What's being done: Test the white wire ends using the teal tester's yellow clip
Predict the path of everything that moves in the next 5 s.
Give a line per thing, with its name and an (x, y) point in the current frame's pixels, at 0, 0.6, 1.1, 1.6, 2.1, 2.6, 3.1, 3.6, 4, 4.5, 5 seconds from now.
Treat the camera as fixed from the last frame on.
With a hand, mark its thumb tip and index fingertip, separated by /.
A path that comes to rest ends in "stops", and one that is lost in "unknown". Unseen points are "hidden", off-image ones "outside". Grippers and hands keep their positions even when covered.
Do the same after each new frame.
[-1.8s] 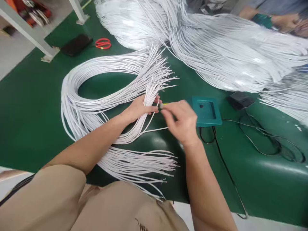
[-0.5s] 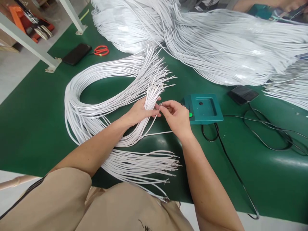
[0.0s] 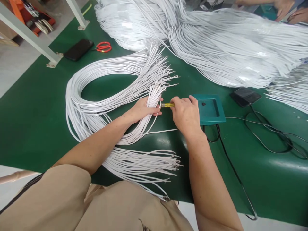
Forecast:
left hand: (161, 111)/(162, 100) (161, 110)/(162, 101) (159, 111)/(161, 103) (160, 107)/(159, 97) (164, 113)/(160, 106) (165, 111)/(160, 105) (167, 114)/(162, 108) (165, 110)/(161, 102) (165, 111)/(167, 101) (162, 110)/(162, 100) (162, 110)/(161, 105)
right hand: (175, 105)/(171, 103) (178, 104)/(172, 105) (192, 100)/(196, 91) (149, 120)/(149, 123) (164, 103)/(165, 103) (166, 103)/(163, 103) (169, 97)/(167, 108) (169, 99)/(165, 103) (169, 104)/(164, 109) (178, 107)/(172, 106) (180, 102)/(178, 100)

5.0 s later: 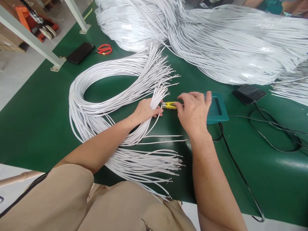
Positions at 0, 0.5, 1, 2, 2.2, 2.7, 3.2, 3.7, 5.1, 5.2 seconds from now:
left hand: (163, 110)/(162, 105) (162, 108)/(160, 98) (161, 110)/(161, 100) (164, 113)/(159, 104) (165, 114)/(160, 106) (164, 110)/(162, 100) stops
right hand: (181, 101)/(179, 99) (171, 105)/(168, 103) (158, 115)/(158, 123) (166, 103)/(165, 108) (166, 100)/(166, 110) (166, 101)/(165, 106) (169, 104)/(167, 106) (179, 104)/(174, 107) (155, 123)/(156, 129) (161, 115)/(159, 120)

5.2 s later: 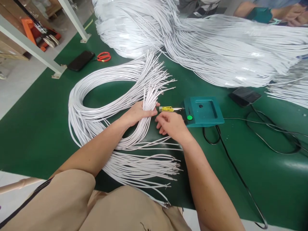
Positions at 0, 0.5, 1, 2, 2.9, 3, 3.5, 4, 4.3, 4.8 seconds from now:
left hand: (158, 113)/(158, 105) (162, 114)/(159, 110) (162, 115)/(157, 111) (162, 113)/(164, 103) (159, 113)/(159, 106) (159, 114)/(159, 107) (158, 113)/(157, 105) (157, 110)/(157, 104) (160, 114)/(157, 107) (163, 112)/(157, 110)
right hand: (158, 119)/(156, 124) (160, 108)/(162, 109) (165, 107)/(165, 110) (164, 107)/(162, 111) (176, 107)/(171, 110) (175, 107)/(170, 110) (187, 103)/(190, 94) (149, 125)/(151, 127) (161, 112)/(159, 115) (163, 106)/(161, 107)

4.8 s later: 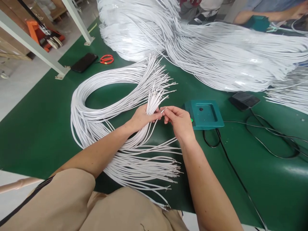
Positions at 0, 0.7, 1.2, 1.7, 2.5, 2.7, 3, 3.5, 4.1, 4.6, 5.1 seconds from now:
left hand: (164, 115)/(159, 112) (166, 120)/(160, 115) (164, 116)/(160, 112) (163, 116)/(166, 108) (163, 116)/(162, 106) (163, 117)/(163, 105) (164, 119)/(163, 106) (163, 117)/(163, 107) stops
right hand: (165, 109)/(162, 110) (165, 105)/(167, 116) (167, 106)/(164, 111) (165, 112)/(163, 119) (171, 107)/(164, 108) (167, 107)/(163, 108) (165, 109)/(162, 110) (166, 112)/(164, 112) (170, 110)/(166, 112) (171, 109)/(165, 110) (166, 109)/(164, 111)

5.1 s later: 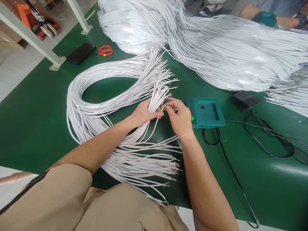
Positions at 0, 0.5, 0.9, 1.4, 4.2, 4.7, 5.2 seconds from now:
bundle of white wires: (154, 105) (154, 105) (155, 105) (153, 103) (156, 111) (156, 106) (155, 105)
left hand: (164, 115)/(162, 104) (165, 113)/(164, 103) (165, 113)/(164, 105) (162, 112)/(160, 103) (165, 125)/(164, 115) (168, 120)/(161, 115) (166, 115)/(161, 112)
right hand: (168, 106)/(165, 108) (170, 104)/(167, 104) (169, 108)/(165, 111) (178, 108)/(172, 111) unknown

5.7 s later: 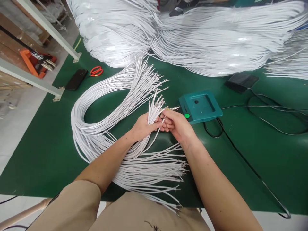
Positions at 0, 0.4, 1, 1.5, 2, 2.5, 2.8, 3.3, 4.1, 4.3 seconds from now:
bundle of white wires: (153, 117) (149, 114) (148, 113) (148, 110) (149, 110) (145, 111) (144, 110) (147, 114) stops
left hand: (164, 124)/(161, 122) (161, 120)/(157, 119) (160, 119)/(160, 110) (159, 116)/(156, 108) (158, 116)/(155, 108) (157, 116)/(154, 108) (154, 116)/(152, 111) (157, 123)/(154, 116) (159, 119)/(152, 115) (160, 119)/(155, 117)
right hand: (164, 107)/(162, 116) (164, 108)/(161, 114) (162, 113)/(160, 119) (172, 109)/(168, 109) (172, 108)/(168, 109) (182, 101)/(185, 90) (151, 127)/(150, 129) (161, 111)/(161, 114) (158, 110)/(161, 116) (160, 108)/(160, 114)

